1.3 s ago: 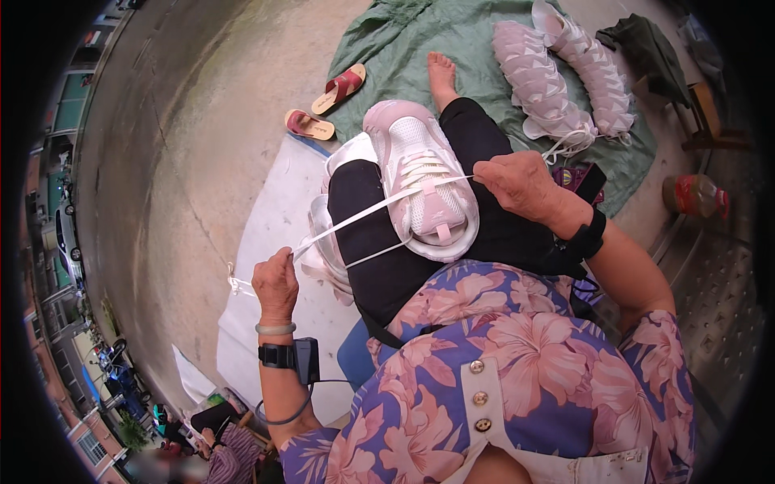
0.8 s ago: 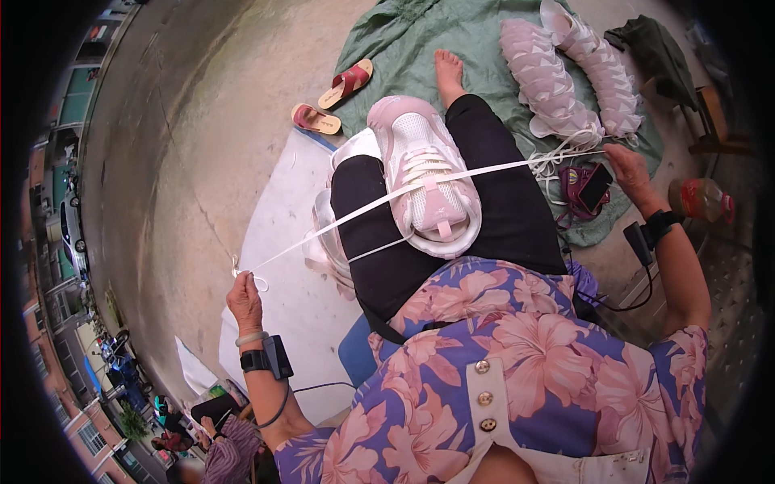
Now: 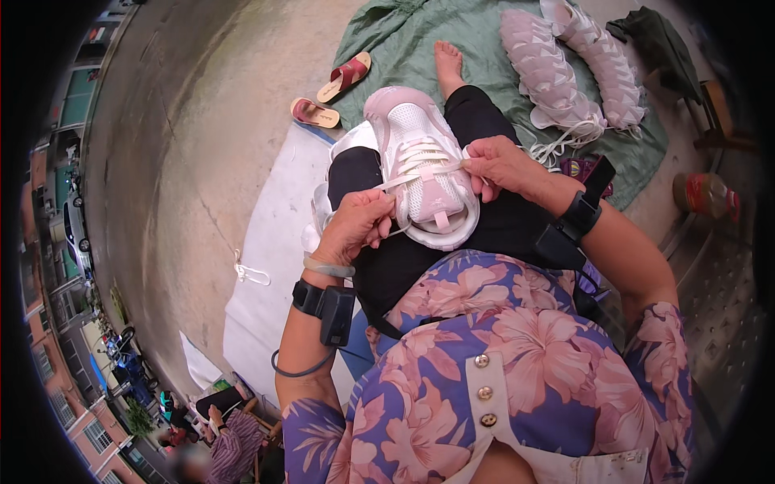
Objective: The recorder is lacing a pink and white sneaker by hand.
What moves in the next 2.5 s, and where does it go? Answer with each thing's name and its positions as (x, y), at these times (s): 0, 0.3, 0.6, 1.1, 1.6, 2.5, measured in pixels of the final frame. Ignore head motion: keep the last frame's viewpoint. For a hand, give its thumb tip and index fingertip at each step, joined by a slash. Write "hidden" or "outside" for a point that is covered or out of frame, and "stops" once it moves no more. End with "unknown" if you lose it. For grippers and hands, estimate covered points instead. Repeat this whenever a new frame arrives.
left hand: (391, 194)/(392, 211) (381, 160)/(386, 171) (382, 174)/(391, 184) (389, 190)/(392, 197) (389, 181)/(393, 192) (419, 200)/(397, 178)
right hand: (461, 164)/(468, 175) (460, 143)/(466, 157) (465, 153)/(468, 165) (465, 159)/(466, 167) (458, 175)/(473, 175) (445, 189)/(454, 173)

